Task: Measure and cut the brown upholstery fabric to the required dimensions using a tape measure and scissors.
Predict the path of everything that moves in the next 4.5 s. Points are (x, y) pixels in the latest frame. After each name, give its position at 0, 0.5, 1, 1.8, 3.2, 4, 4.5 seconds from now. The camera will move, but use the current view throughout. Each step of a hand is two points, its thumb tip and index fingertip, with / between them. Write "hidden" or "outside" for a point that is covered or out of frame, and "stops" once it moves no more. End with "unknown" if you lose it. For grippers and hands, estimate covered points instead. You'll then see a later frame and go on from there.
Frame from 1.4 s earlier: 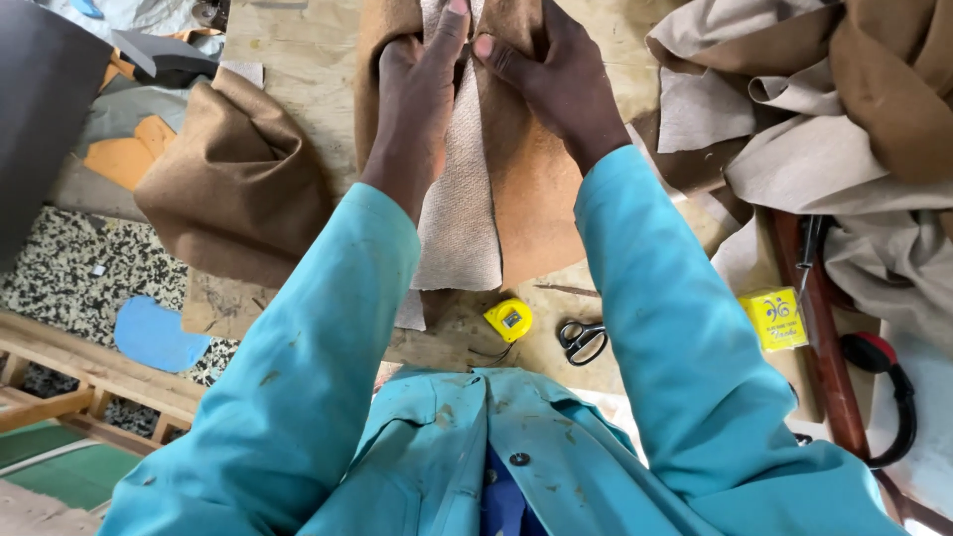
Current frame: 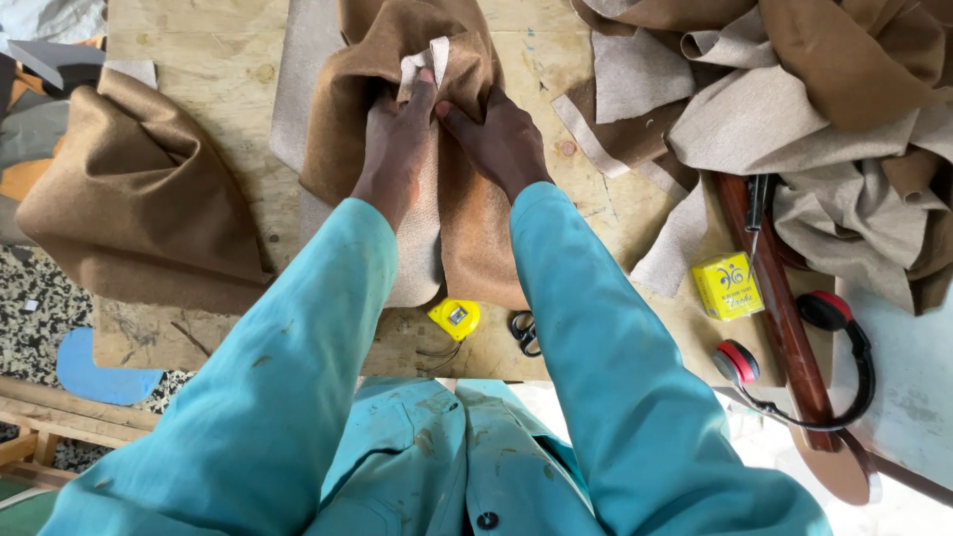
brown fabric piece with grey backing: (410, 134) (397, 130) (383, 131) (337, 135) outside stops
large brown fabric piece: (852, 60) (852, 60) (852, 60) (852, 60) outside (436, 202) (414, 196)
left hand: (428, 67)/(432, 79) (447, 164)/(433, 177) (414, 238)/(392, 205) (336, 164)/(327, 168) (350, 172)/(376, 181) (362, 234)/(384, 229) (285, 192)/(273, 151)
right hand: (437, 102)/(471, 111) (443, 199)/(475, 201) (458, 183)/(469, 207) (385, 173)/(429, 146) outside (529, 171)/(532, 203) (541, 98)/(565, 116)

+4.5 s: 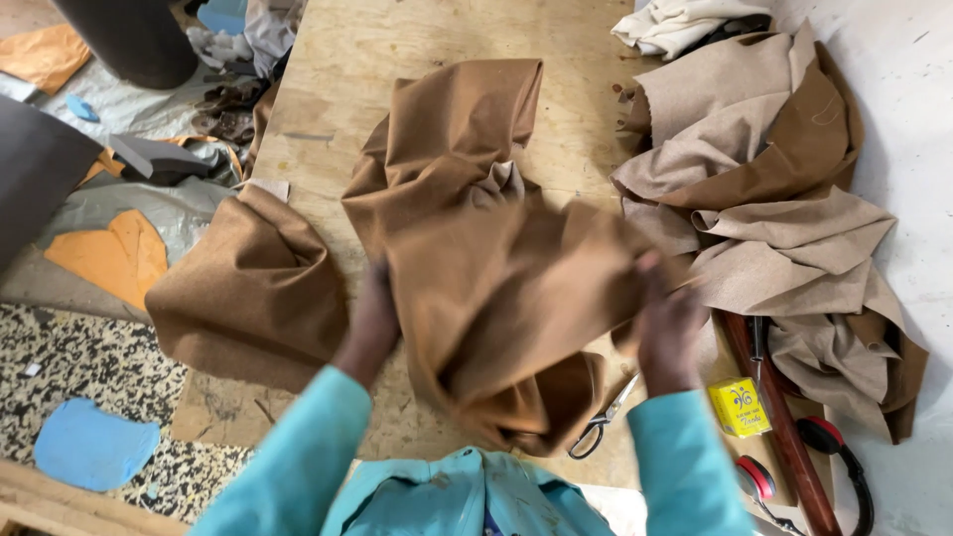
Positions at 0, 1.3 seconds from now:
large brown fabric piece: (506, 313) (546, 273)
bunched brown fabric piece: (250, 290) (299, 289)
left hand: (427, 303)/(422, 273) (361, 348)/(350, 343)
right hand: (635, 264)/(643, 274) (462, 398)/(480, 370)

